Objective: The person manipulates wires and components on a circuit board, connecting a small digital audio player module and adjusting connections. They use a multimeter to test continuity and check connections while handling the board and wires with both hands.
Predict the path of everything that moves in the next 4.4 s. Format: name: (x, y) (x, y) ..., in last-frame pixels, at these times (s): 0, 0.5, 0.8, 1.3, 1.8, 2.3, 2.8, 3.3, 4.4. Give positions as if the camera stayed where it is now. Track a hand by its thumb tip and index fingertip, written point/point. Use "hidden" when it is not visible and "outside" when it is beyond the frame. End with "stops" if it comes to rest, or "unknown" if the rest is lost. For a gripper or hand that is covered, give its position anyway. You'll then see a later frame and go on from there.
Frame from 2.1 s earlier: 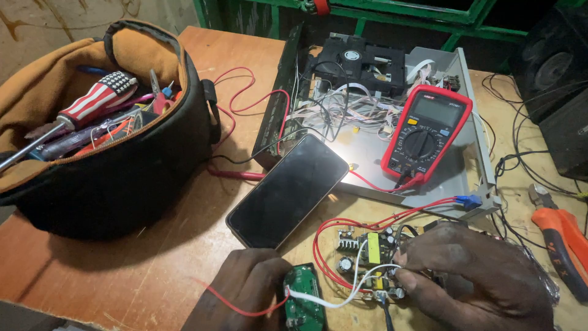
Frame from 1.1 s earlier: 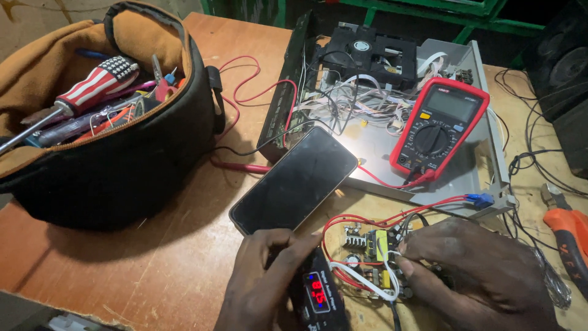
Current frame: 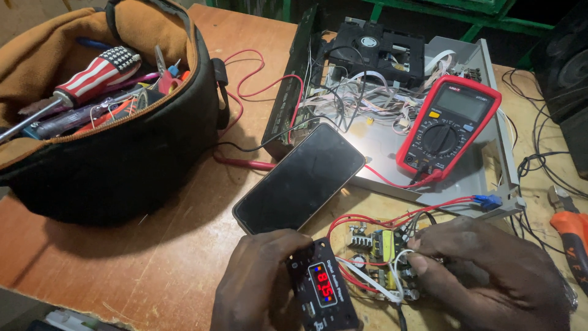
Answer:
black digital audio player module: (322, 286) (310, 291) (317, 291) (290, 278) (316, 276) (323, 269) (326, 266) (319, 270) (318, 281)
white ribbon wire: (388, 293) (409, 300) (409, 307) (365, 298) (404, 267) (420, 273) (404, 273) (402, 248) (404, 260)
left hand: (304, 276)/(310, 245) (304, 312)/(299, 248) (297, 284)/(307, 249) (271, 290)/(279, 246) (305, 283)/(310, 242) (307, 290)/(307, 237) (310, 266)/(312, 227) (310, 267)/(314, 228) (322, 305)/(311, 239)
right hand: (416, 258)/(417, 252) (439, 249)/(439, 241) (429, 254)/(436, 250) (401, 263)/(402, 269) (440, 217)/(431, 217) (455, 232)/(453, 223) (442, 254)/(433, 237) (452, 227)/(448, 202) (458, 219)/(459, 218)

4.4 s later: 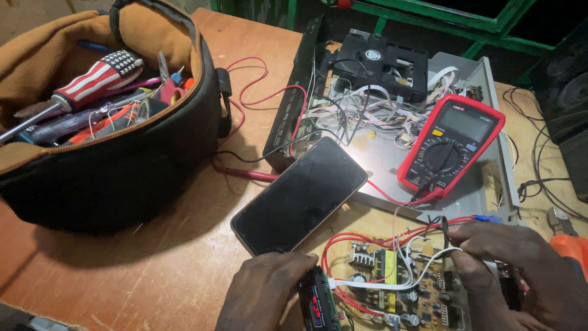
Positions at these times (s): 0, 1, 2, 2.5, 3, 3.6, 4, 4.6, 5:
white ribbon wire: (406, 285) (439, 262) (429, 267) (436, 259) (434, 277) (432, 276) (426, 271) stops
left hand: (321, 329)/(311, 258) (430, 260)/(410, 259) (430, 241)/(404, 250) (427, 244)/(397, 255) (434, 244)/(410, 257) (434, 255)/(408, 274) (420, 246)/(383, 278) (420, 247)/(386, 274) (418, 245)/(380, 277)
right hand: (463, 246)/(463, 244) (460, 255)/(481, 232) (492, 320)/(474, 274) unknown

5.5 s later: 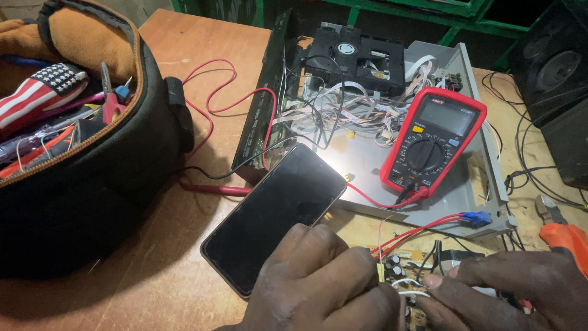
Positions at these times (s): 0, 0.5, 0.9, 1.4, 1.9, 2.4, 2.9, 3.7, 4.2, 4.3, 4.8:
white ribbon wire: (412, 292) (415, 297) (412, 298) (410, 293) (424, 301) (410, 306) (411, 303) (417, 307) (411, 313) stops
left hand: (402, 275)/(367, 305) (413, 288)/(387, 306) (393, 266)/(392, 250) (379, 258)/(385, 234) (420, 304)/(423, 257) (412, 304)/(417, 275) (390, 297)/(400, 277) (392, 293)/(420, 285) (398, 277)/(396, 273) (395, 270)/(390, 266) (389, 256)/(373, 262)
right hand: (437, 303)/(422, 278) (436, 302)/(430, 286) (441, 297)/(437, 282) (437, 287)/(437, 281) (430, 289)/(428, 283) (424, 299)/(423, 285) (435, 295)/(429, 284) (461, 284)/(449, 274) (461, 288)/(454, 279) (460, 287)/(455, 281) (452, 296)/(451, 291)

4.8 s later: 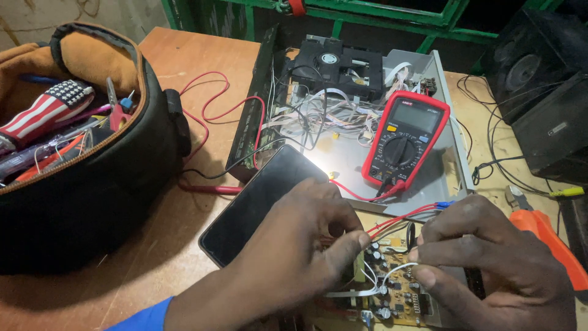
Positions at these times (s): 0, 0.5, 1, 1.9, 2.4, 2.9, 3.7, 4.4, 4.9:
white ribbon wire: (382, 286) (377, 283) (400, 261) (396, 253) (394, 250) (393, 245) (391, 243) (392, 247) (395, 253)
left hand: (364, 240)/(351, 246) (366, 230)/(351, 244) (390, 262)/(397, 250) (386, 256)/(385, 250) (384, 252)/(382, 251) (382, 248)/(380, 249) (380, 245)/(378, 244) (382, 250)/(378, 249) (388, 254)/(387, 245)
right hand: (416, 270)/(416, 266) (413, 274)/(416, 275) (415, 270)/(408, 261) (406, 267)/(398, 246) (409, 258)/(421, 241) (414, 258)/(413, 241) (407, 254)/(398, 233) (407, 255)/(404, 235) (411, 262)/(410, 247)

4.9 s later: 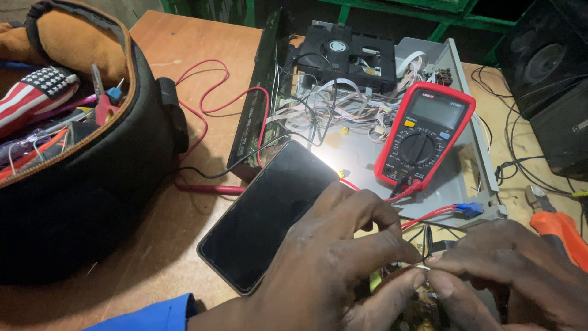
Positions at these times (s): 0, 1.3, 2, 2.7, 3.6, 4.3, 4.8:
left hand: (423, 275)/(416, 261) (418, 278)/(420, 278) (423, 269)/(415, 277) (435, 272)/(405, 273) (434, 285)/(413, 271) (421, 284)/(398, 282) (425, 270)/(408, 266)
right hand: (435, 275)/(435, 258) (457, 274)/(449, 247) (445, 279)/(431, 248) (440, 278)/(432, 256) (452, 289)/(437, 246) (435, 276)/(430, 261) (431, 260)/(433, 260)

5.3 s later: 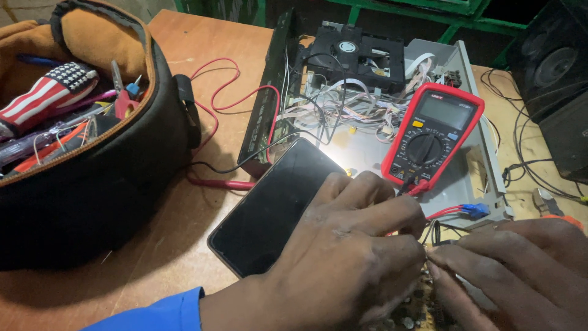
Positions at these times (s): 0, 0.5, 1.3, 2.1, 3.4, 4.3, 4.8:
white ribbon wire: hidden hidden (414, 280) (395, 272) (397, 283) (402, 293) (396, 281)
left hand: (425, 262)/(402, 265) (431, 264)/(406, 261) (410, 262)/(417, 230) (386, 260)/(412, 225) (380, 226)/(370, 229) (310, 303)/(331, 286) (304, 309)/(310, 312)
right hand: (432, 258)/(433, 245) (436, 263)/(434, 257) (492, 242)/(469, 222) (481, 243)/(456, 220) (460, 285)/(446, 261) (488, 259)/(472, 267) (469, 285)/(478, 289)

